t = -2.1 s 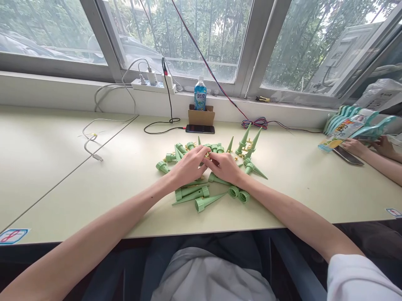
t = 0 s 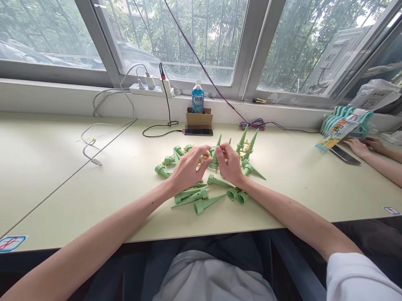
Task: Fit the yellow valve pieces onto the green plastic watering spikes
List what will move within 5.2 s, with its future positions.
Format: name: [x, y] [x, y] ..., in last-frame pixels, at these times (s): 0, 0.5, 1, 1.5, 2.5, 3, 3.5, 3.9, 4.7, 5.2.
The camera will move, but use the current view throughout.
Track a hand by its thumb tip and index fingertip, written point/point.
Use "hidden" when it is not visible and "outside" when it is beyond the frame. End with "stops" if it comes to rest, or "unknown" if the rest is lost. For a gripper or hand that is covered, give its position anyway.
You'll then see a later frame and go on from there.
green watering spike with yellow valve: [215, 156] [225, 143] [234, 141] [232, 137] [231, 140] stops
left hand: [210, 161]/[212, 151] [206, 156]/[208, 149] [205, 157]/[208, 154] [206, 157]/[209, 156] [206, 159]/[209, 157] [206, 159]/[210, 157] [207, 160]/[210, 157] [203, 155]/[206, 155] [216, 182]/[215, 180] [212, 178]/[214, 176]
right hand: [218, 148]/[219, 155] [227, 139]/[228, 142] [230, 138]/[233, 146] [239, 133]/[237, 135] [236, 132]/[234, 134] [234, 131]/[235, 140] [232, 134]/[233, 126] [209, 160]/[206, 162] [211, 156]/[208, 159] [211, 156]/[207, 156]

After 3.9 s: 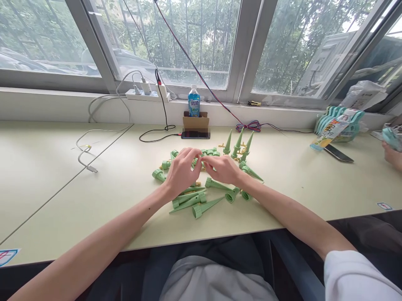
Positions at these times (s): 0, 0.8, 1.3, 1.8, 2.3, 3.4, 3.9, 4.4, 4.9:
green watering spike: [215, 184] [216, 184] [215, 180] [220, 174] [205, 155] [198, 153] [192, 148] stops
left hand: [200, 159]/[203, 158] [214, 186]/[213, 183] [210, 181]/[212, 179] [213, 177]/[216, 174] [204, 161]/[202, 160] [201, 158]/[200, 155] [199, 152]/[197, 153] stops

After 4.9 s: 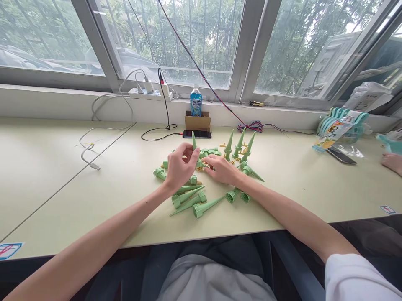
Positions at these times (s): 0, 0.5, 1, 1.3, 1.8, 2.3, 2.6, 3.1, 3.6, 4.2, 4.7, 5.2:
green watering spike: [195, 146] [195, 147] [196, 148] [197, 150] [200, 153] [200, 153] [199, 155] [196, 154] [198, 156] [198, 156] [197, 154] [197, 153]
right hand: [205, 168]/[200, 164] [206, 168]/[201, 170] [205, 171]/[202, 171] [205, 170]/[203, 171] [205, 169]/[205, 172] [205, 167]/[206, 172] [205, 165]/[205, 170] [209, 153]/[210, 159] [210, 156]/[207, 159] stops

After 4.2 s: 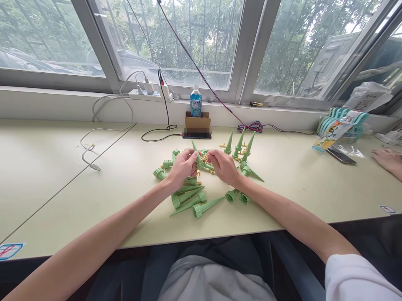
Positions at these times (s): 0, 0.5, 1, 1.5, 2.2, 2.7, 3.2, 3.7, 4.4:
left hand: [202, 152]/[200, 156] [202, 151]/[198, 156] [203, 151]/[198, 156] [203, 154]/[201, 156] [206, 162]/[205, 162] [205, 161]/[204, 158] [204, 159]/[201, 156] [204, 160]/[202, 160] [197, 150]/[204, 155]

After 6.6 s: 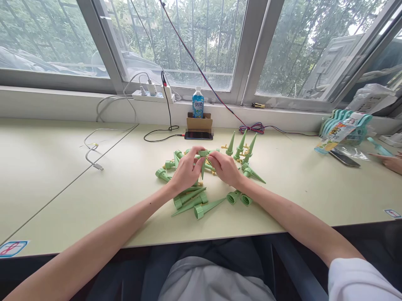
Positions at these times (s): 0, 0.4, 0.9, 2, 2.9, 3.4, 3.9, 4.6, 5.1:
left hand: [206, 158]/[206, 152] [206, 156]/[205, 152] [207, 157]/[207, 153] [202, 150]/[202, 151] stops

